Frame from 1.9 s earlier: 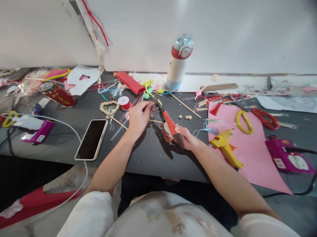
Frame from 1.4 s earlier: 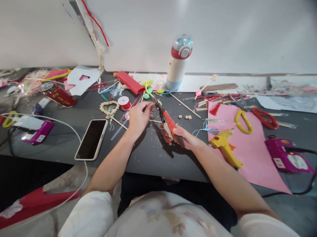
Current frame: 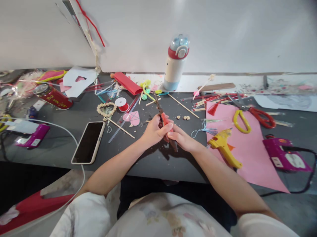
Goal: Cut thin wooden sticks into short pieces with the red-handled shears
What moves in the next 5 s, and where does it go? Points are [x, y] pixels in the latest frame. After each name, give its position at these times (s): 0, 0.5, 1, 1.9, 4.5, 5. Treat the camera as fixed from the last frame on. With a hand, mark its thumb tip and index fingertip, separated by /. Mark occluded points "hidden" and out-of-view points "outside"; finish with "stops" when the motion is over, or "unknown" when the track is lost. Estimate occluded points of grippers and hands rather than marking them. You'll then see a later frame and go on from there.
left hand: [173, 123]/[167, 119] [154, 105]/[151, 100] [150, 106]/[152, 105] [150, 106]/[149, 107] [161, 109]/[156, 107] [164, 111]/[162, 111]
right hand: [166, 131]/[164, 131] [168, 122]/[164, 126] [165, 126]/[160, 128] [168, 135]/[160, 130] [166, 128]/[166, 130] [165, 130]/[163, 130]

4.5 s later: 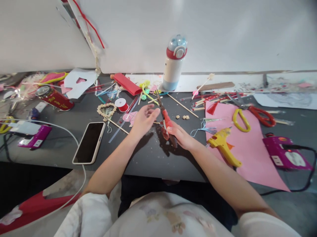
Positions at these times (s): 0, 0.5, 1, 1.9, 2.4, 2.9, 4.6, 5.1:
left hand: [160, 109]/[156, 107] [163, 111]/[161, 111] [149, 105]/[150, 104] [149, 106]/[151, 105] [149, 105]/[150, 105] [149, 105]/[150, 105] [174, 119]/[170, 120] [167, 114]/[168, 117]

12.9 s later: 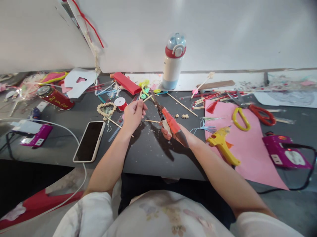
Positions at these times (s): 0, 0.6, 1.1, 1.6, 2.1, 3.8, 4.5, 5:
thin wooden stick: [147, 99] [149, 104] [149, 104] [149, 105] [150, 105] [151, 101] [150, 102] [149, 103]
left hand: [144, 98]/[146, 110] [148, 101]/[148, 114] [148, 101]/[148, 114] [147, 101]/[148, 114] [150, 102]/[147, 115] [171, 120]/[168, 119] [168, 117]/[166, 117] [150, 102]/[147, 109]
right hand: [165, 121]/[160, 126] [164, 124]/[161, 128] [164, 124]/[161, 128] [164, 124]/[161, 129] [173, 125]/[164, 130] [164, 129]/[160, 125] unknown

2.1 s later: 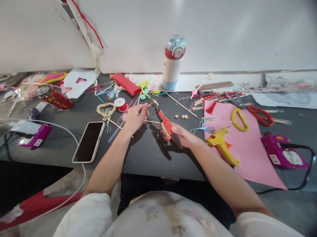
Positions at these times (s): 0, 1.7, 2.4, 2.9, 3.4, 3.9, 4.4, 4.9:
left hand: [149, 103]/[147, 116] [171, 121]/[168, 119] [168, 118]/[166, 117] [150, 102]/[147, 109] [148, 103]/[146, 114] stops
right hand: [172, 125]/[164, 130] [164, 129]/[159, 125] unknown

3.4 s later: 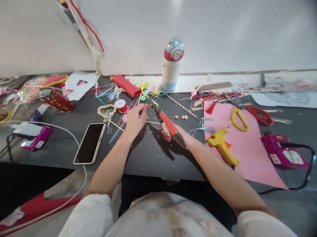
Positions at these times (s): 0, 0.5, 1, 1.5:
right hand: [163, 126]/[160, 128] [163, 126]/[159, 128] [163, 125]/[159, 129] [170, 124]/[164, 131]

